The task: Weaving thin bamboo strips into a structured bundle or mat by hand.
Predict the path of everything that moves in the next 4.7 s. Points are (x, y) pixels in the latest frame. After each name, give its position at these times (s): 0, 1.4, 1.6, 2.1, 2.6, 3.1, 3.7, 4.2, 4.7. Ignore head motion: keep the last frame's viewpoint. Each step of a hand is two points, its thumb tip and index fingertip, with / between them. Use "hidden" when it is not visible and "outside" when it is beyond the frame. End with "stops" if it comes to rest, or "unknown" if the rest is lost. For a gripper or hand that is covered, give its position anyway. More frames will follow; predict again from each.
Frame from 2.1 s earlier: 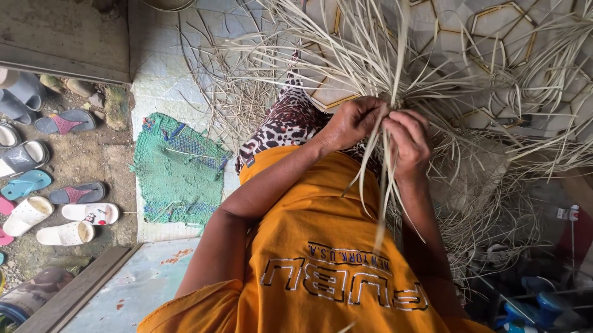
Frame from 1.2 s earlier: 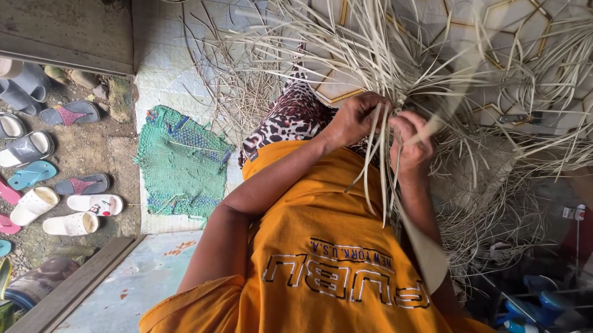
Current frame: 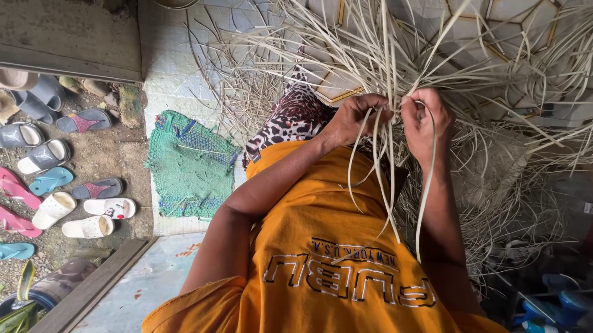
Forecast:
left hand: (391, 114)/(395, 110) (384, 115)/(383, 116) (379, 110)/(385, 113) (379, 110)/(391, 105) (389, 108)/(388, 113) (389, 116)/(388, 111) (392, 113)/(390, 106) (390, 111)/(389, 109) (341, 23)/(342, 21)
right hand: (406, 100)/(412, 99) (388, 92)/(387, 87) (393, 93)/(393, 91) (386, 98)/(391, 96) (392, 126)/(391, 124) (376, 132)/(383, 128) (403, 110)/(399, 105) (382, 134)/(404, 134) (379, 136)/(394, 154)

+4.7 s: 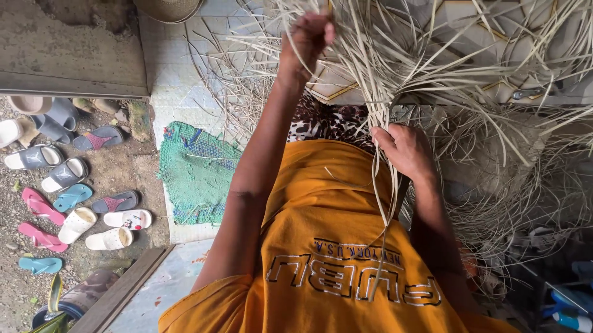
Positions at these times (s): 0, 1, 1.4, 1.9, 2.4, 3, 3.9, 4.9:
partly woven bundle of pale bamboo strips: (380, 104) (371, 100) (369, 99) (372, 102) (377, 103) (381, 100) stops
left hand: (327, 22)/(328, 19) (361, 111)/(366, 108) (360, 109)/(365, 107) (363, 114)/(370, 110) (369, 114)/(375, 113) (370, 112)/(376, 111) (372, 111)/(375, 108) (375, 117)/(379, 113)
right hand: (376, 131)/(393, 148) (371, 125)/(383, 142) (381, 120)/(384, 136) (387, 107)/(386, 102) (382, 118)/(376, 100) (378, 116)/(378, 116) (372, 123)/(372, 116) (372, 112)/(381, 104)

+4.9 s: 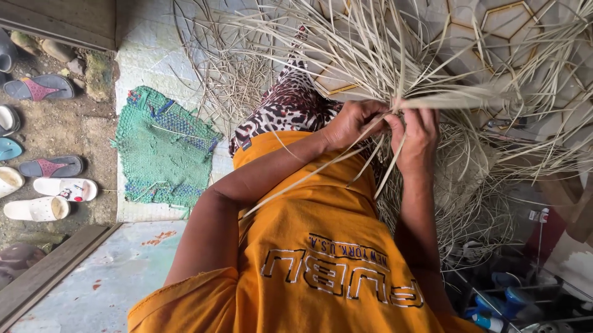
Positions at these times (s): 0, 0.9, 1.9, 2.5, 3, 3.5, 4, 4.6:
partly woven bundle of pale bamboo strips: (397, 102) (389, 102) (383, 101) (378, 97) (371, 100) (373, 101) (380, 99) (378, 102)
left hand: (388, 119)/(392, 116) (386, 118)/(385, 125) (382, 116)/(374, 126) (374, 107)/(367, 116) (371, 97)/(367, 115) (369, 100)/(367, 107) (378, 104)/(373, 113) (377, 106)/(358, 118)
right hand: (387, 113)/(395, 107) (394, 110)/(399, 109) (398, 94)/(395, 93) (372, 90)/(375, 88) (372, 112)/(373, 115) (373, 119)/(372, 115) (388, 103)/(383, 101) (382, 99)/(381, 96)

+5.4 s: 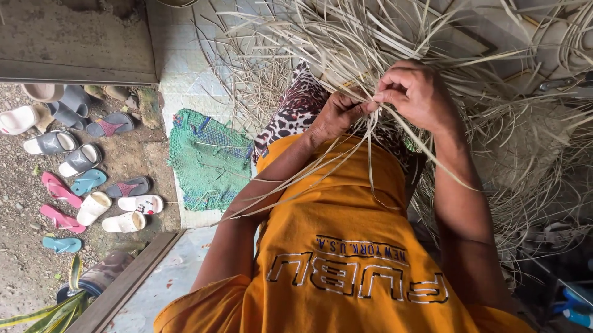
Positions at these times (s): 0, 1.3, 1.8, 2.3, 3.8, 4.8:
partly woven bundle of pale bamboo strips: (375, 98) (379, 100) (379, 100) (374, 104) (374, 103) (381, 72)
left hand: (375, 106)/(377, 108) (376, 95)/(372, 109) (377, 96)/(377, 99) (381, 103)/(376, 107) (376, 117)/(368, 109) (367, 66)/(368, 69)
right hand: (377, 93)/(385, 91) (392, 101)/(394, 101) (409, 118)/(400, 109) (378, 108)/(383, 105) (366, 120)/(367, 98) (563, 252)/(476, 218)

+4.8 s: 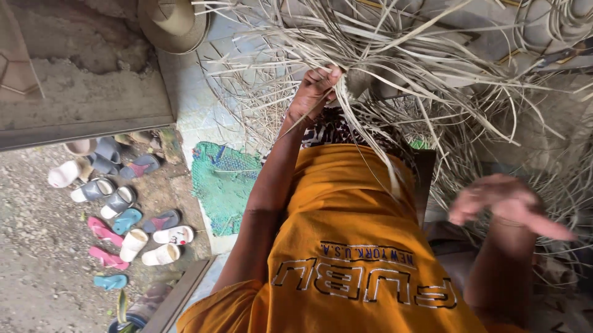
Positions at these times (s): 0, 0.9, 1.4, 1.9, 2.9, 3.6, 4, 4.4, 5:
left hand: (340, 76)/(341, 79) (335, 82)/(334, 82) (334, 80)/(336, 78) (332, 82)/(334, 79) (331, 81)/(334, 77) (336, 83)/(338, 81) (345, 81)/(347, 80) (349, 80)/(351, 83) (352, 83)/(351, 86)
right hand: (554, 226)/(462, 204) (320, 161)/(335, 120) (325, 161)/(340, 125) (325, 160)/(342, 126) (324, 159)/(338, 127) (324, 158)/(337, 123) (329, 154)/(346, 125) (330, 154)/(346, 124) (332, 154)/(347, 129)

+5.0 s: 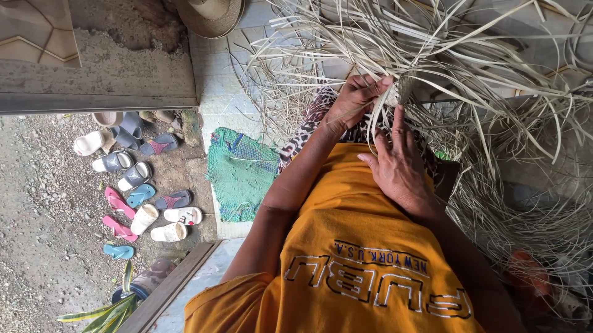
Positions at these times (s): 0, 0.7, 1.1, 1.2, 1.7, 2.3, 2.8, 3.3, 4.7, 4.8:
left hand: (388, 84)/(386, 87) (386, 85)/(385, 86) (378, 79)/(374, 84) (379, 77)/(376, 83) (376, 79)/(379, 79) (379, 82)/(381, 80) (383, 83)/(383, 84) (387, 85)/(388, 87) (389, 94)/(391, 94) (389, 94)/(391, 94)

